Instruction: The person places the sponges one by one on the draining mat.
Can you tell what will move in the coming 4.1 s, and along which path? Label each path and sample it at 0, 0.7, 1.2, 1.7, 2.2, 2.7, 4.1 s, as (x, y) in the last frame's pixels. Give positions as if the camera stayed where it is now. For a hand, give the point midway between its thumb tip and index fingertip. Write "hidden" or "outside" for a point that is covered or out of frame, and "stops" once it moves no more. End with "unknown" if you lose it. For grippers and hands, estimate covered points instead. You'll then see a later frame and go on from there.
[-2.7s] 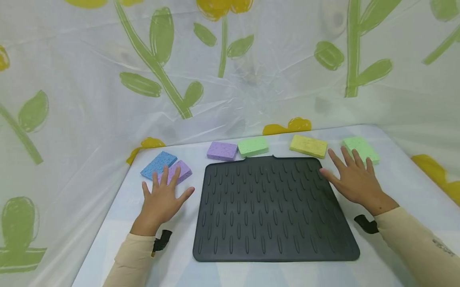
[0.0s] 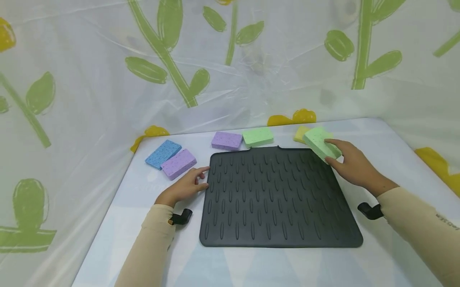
light green sponge: (321, 143) (285, 149) (259, 156) (246, 163) (233, 163) stops
right hand: (325, 150) (291, 156) (264, 162) (249, 167) (237, 167) (233, 165) (248, 153)

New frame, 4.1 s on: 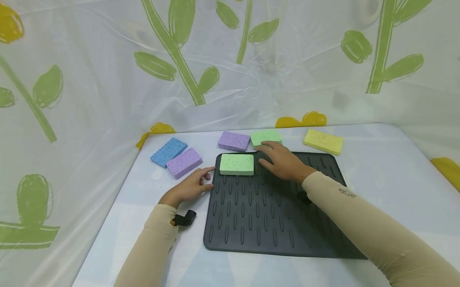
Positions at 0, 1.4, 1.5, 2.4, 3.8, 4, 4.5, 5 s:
yellow sponge: (323, 142) (318, 139) (319, 139) (321, 140) (320, 141) (320, 140) (320, 139) (314, 138)
right hand: (256, 155) (317, 141) (320, 142) (330, 146) (329, 145) (328, 146) (328, 143) (321, 143)

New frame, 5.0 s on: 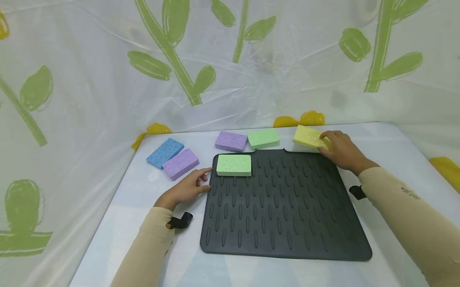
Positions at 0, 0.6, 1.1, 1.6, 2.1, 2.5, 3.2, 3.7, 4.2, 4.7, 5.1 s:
yellow sponge: (312, 138) (300, 146) (287, 153) (280, 160) (275, 164) stops
right hand: (319, 143) (308, 151) (295, 159) (286, 166) (281, 169) (281, 169) (280, 171) (280, 171) (287, 165) (296, 159) (293, 154)

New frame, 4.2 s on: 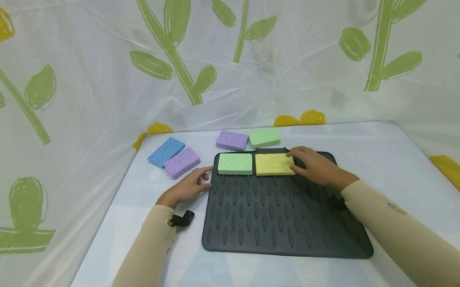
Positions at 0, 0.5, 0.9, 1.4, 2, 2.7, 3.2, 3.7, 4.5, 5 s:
light green sponge: (264, 138) (264, 138) (264, 138) (264, 138) (264, 138) (263, 139) (264, 138) (266, 137) (266, 137) (273, 135)
right hand: (288, 163) (297, 157) (294, 153) (286, 147) (275, 144) (268, 143) (270, 143) (272, 141) (272, 141) (280, 138)

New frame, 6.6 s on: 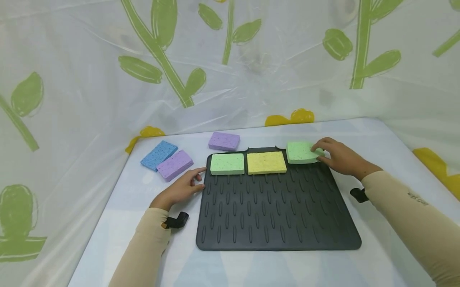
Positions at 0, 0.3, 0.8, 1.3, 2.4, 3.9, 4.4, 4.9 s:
left hand: (204, 177) (204, 177) (204, 177) (203, 177) (204, 177) (188, 157) (183, 162) (182, 163)
right hand: (315, 157) (315, 161) (314, 162) (314, 155) (326, 163) (328, 168) stops

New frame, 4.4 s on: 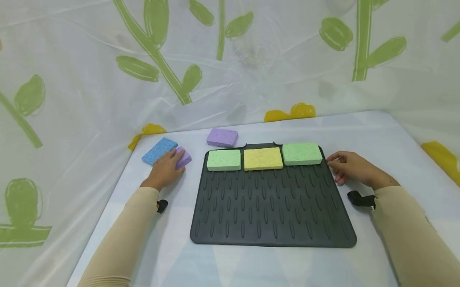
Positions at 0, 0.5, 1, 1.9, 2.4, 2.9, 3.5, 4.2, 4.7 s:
purple sponge: (180, 159) (180, 160) (180, 160) (184, 159) (206, 158) (229, 159) (264, 161) (310, 177) (320, 183)
left hand: (181, 159) (180, 160) (181, 161) (189, 159) (210, 161) (234, 165) (266, 169) (310, 184) (321, 189)

